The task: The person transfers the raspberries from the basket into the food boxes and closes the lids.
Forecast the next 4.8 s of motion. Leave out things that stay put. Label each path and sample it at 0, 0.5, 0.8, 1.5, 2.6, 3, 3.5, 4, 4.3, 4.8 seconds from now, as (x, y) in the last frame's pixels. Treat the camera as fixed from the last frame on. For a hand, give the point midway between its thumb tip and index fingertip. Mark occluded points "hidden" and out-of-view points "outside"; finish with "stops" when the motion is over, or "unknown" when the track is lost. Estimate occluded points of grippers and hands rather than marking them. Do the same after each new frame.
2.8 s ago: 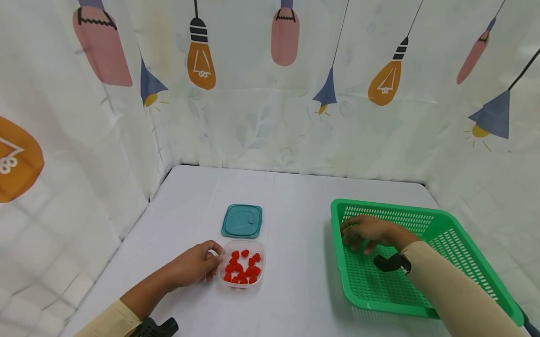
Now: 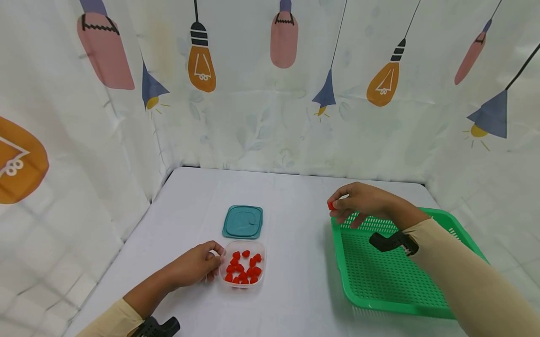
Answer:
red raspberry: (332, 205) (307, 210) (290, 213) (255, 240) hidden hidden hidden hidden hidden hidden
left hand: (214, 263) (214, 263) (214, 263) (214, 263) (208, 227) (213, 219) (216, 218) stops
right hand: (326, 208) (300, 213) (282, 216) (247, 241) (258, 215) (255, 217) (255, 219) (258, 218) stops

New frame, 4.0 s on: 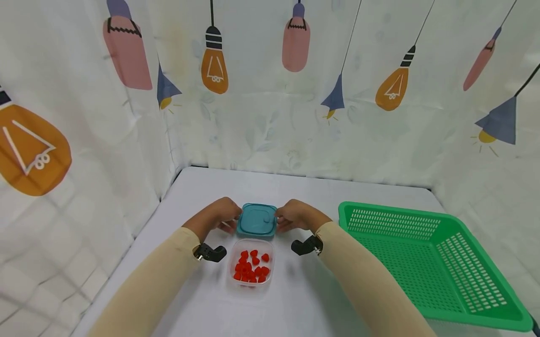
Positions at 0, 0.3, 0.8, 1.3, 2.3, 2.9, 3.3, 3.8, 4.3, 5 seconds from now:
teal square lid: (257, 219) (258, 217) (259, 219) (259, 219) (260, 216) (259, 220) (258, 223) (257, 230) (256, 237) (255, 245)
left hand: (231, 216) (230, 214) (229, 216) (230, 215) (229, 212) (231, 219) (231, 220) (229, 224) (228, 229) (226, 237)
right hand: (266, 218) (268, 217) (270, 221) (270, 222) (269, 217) (269, 219) (270, 223) (270, 229) (271, 236) (269, 244)

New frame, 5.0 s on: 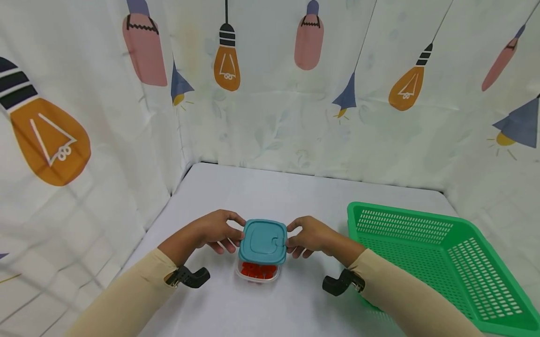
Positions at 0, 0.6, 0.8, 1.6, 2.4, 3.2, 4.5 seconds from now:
teal square lid: (263, 242) (259, 251) (259, 253) (259, 258) stops
left hand: (235, 232) (232, 241) (232, 243) (232, 248) (238, 253) unknown
right hand: (277, 241) (274, 251) (274, 253) (274, 258) (263, 262) (258, 285) (262, 290)

